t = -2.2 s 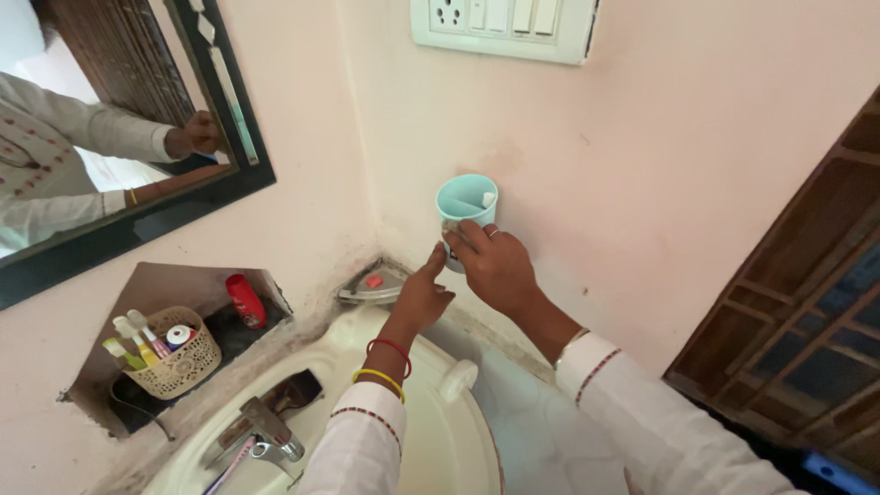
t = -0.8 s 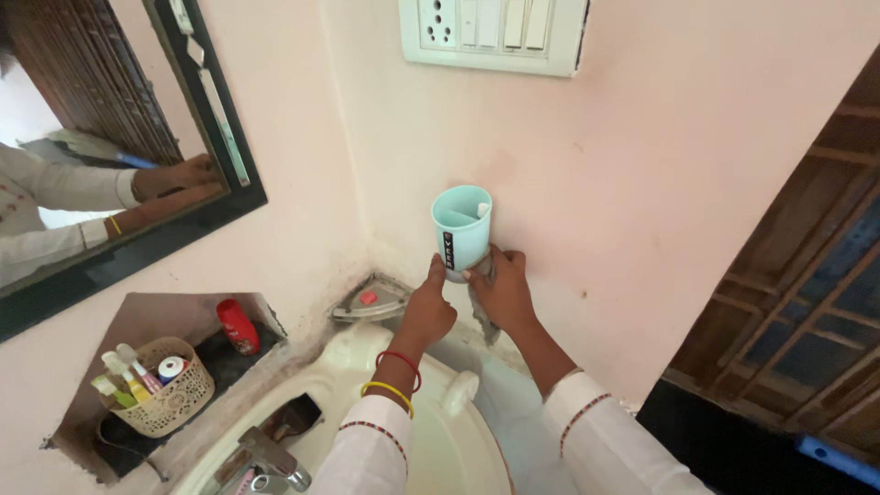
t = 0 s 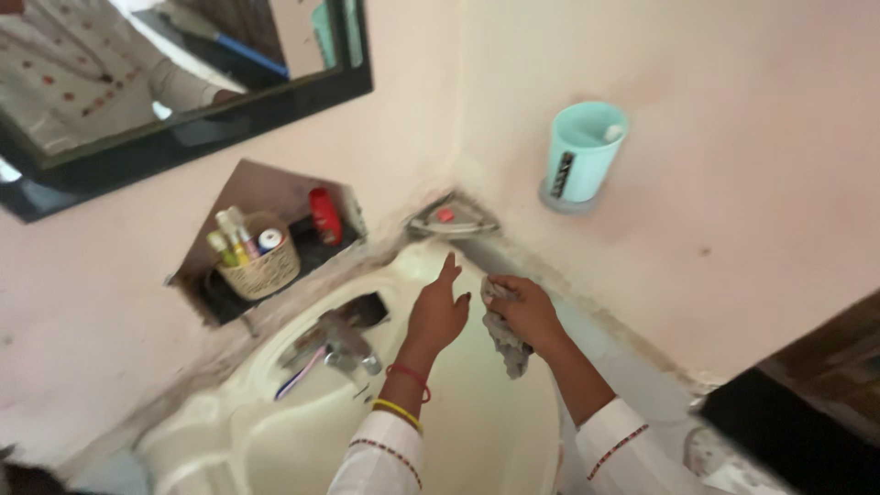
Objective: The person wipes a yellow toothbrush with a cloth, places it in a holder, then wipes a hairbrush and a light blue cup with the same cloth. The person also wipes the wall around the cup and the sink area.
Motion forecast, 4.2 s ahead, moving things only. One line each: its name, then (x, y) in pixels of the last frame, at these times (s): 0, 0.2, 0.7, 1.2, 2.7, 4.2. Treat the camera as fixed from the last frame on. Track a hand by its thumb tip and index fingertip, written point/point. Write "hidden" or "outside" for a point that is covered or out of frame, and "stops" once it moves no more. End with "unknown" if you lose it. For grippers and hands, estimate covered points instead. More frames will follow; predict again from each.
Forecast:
grey cloth: (506, 334) (476, 361) (454, 384) (446, 391) (606, 360) hidden
pink and blue toothbrush: (303, 371) (303, 371) hidden hidden (584, 315) (552, 367)
left hand: (467, 300)/(451, 253) (421, 304)/(417, 280) (315, 334)/(315, 324) (330, 362)/(328, 356) (587, 322)/(586, 302) (533, 367)/(533, 361)
right hand: (488, 301)/(489, 280) (453, 334)/(453, 312) (427, 360)/(423, 337) (420, 373)/(416, 350) (582, 329)/(585, 317) (587, 389)/(575, 354)

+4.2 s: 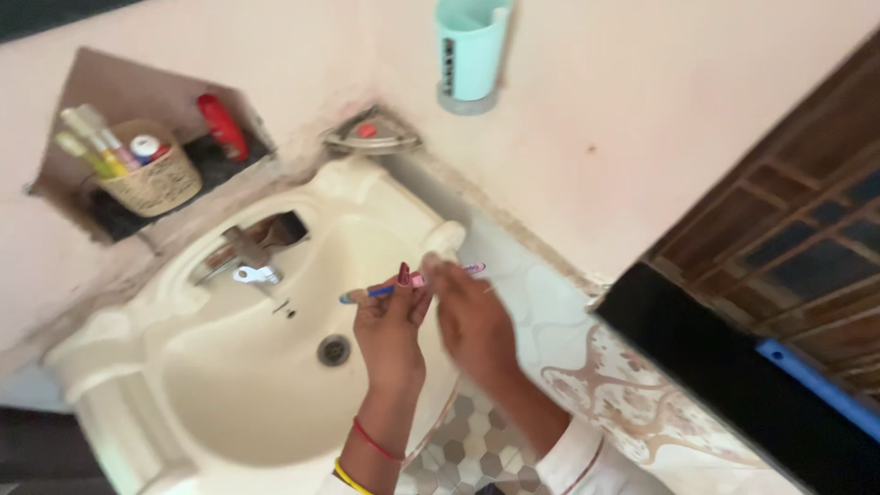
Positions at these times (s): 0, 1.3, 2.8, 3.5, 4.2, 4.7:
grey cloth: hidden (411, 305) (423, 362) (446, 359) (438, 265) (433, 300)
pink and blue toothbrush: (414, 282) (371, 280) (375, 261) (370, 247) (406, 294) (414, 297)
left hand: (404, 284)/(406, 278) (365, 273)/(363, 262) (370, 247)/(375, 232) (374, 269)/(384, 254) (357, 294)/(409, 314) (404, 324)/(406, 308)
right hand: (451, 303)/(437, 268) (402, 306)/(400, 274) (390, 335)/(392, 318) (418, 332)/(413, 311) (428, 290)/(411, 258) (434, 322)/(412, 284)

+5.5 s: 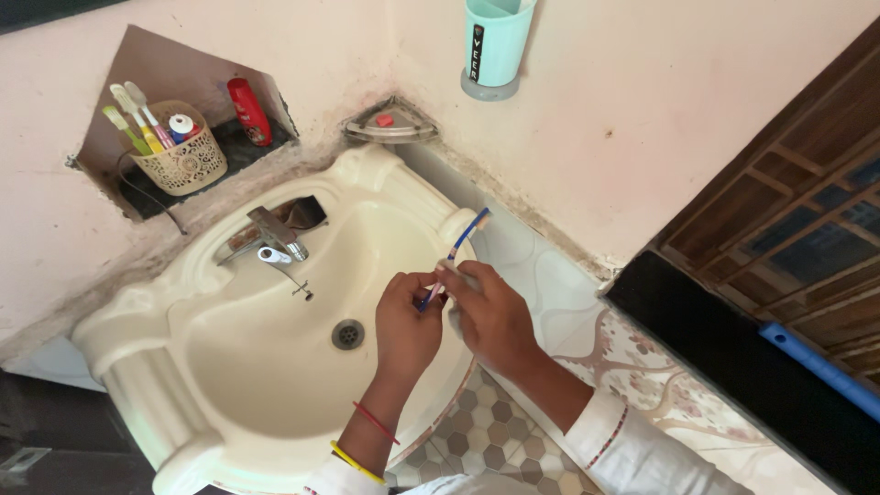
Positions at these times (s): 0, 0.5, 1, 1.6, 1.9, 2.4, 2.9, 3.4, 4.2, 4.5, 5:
grey cloth: (465, 286) (470, 284) (484, 250) (435, 305) (446, 279) (408, 302) (369, 325) (356, 344) (402, 313) (420, 301) (442, 339)
pink and blue toothbrush: (447, 267) (449, 269) (452, 258) (441, 259) (427, 277) (394, 292) (377, 275) (367, 275) (376, 287) (385, 298) (431, 286)
left hand: (437, 298)/(439, 280) (435, 295)/(437, 285) (434, 289)/(438, 276) (417, 284)/(433, 276) (395, 283)/(424, 289) (353, 296)/(392, 309) (331, 278)/(375, 296) (341, 277)/(367, 279) (339, 278)/(390, 281) (368, 302)/(392, 291) (411, 317)/(414, 324)
right hand: (467, 298)/(443, 264) (477, 273)/(461, 237) (491, 254)/(472, 216) (452, 299)/(428, 269) (454, 270)/(438, 238) (400, 318)/(390, 288) (382, 317)/(351, 289) (365, 335)/(344, 308) (395, 303)/(375, 270) (424, 266)/(416, 246) (435, 277)/(424, 276)

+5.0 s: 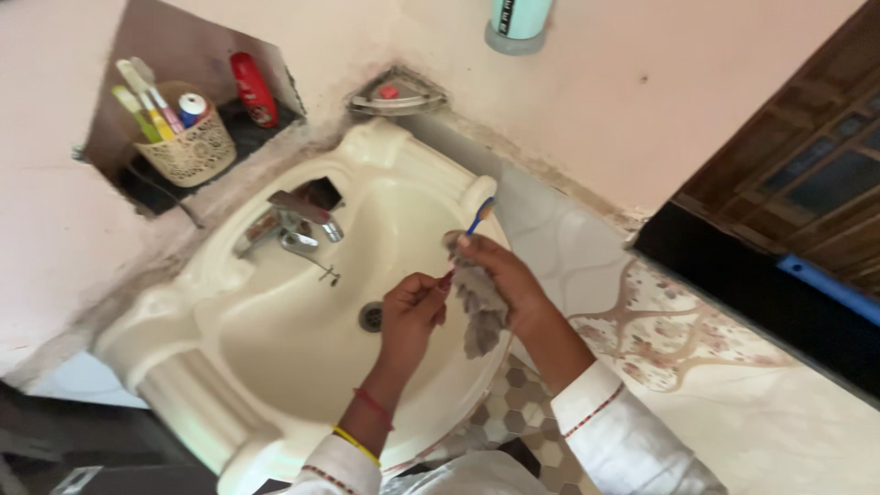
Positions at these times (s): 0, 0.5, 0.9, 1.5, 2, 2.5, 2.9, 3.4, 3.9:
grey cloth: (478, 302) (478, 334) (472, 351) (487, 353) (492, 337) (455, 294) (443, 287) (444, 288) (475, 288)
pink and blue toothbrush: (459, 253) (447, 298) (423, 290) (416, 276) (412, 283) (401, 272) stops
left hand: (443, 286)/(447, 292) (449, 292)/(442, 274) (407, 266)/(411, 259) (401, 247)/(405, 241) (392, 274)/(393, 262) (389, 264)/(387, 256) (397, 264)/(393, 256) (391, 265)/(386, 258) (390, 262)/(387, 253)
right hand: (466, 241)/(453, 243) (442, 295)/(444, 290) (433, 336)/(433, 326) (444, 341)/(445, 330) (463, 313)/(462, 303) (446, 298)/(446, 285) (436, 292)/(441, 277) (437, 293)/(441, 278) (466, 280)/(468, 263)

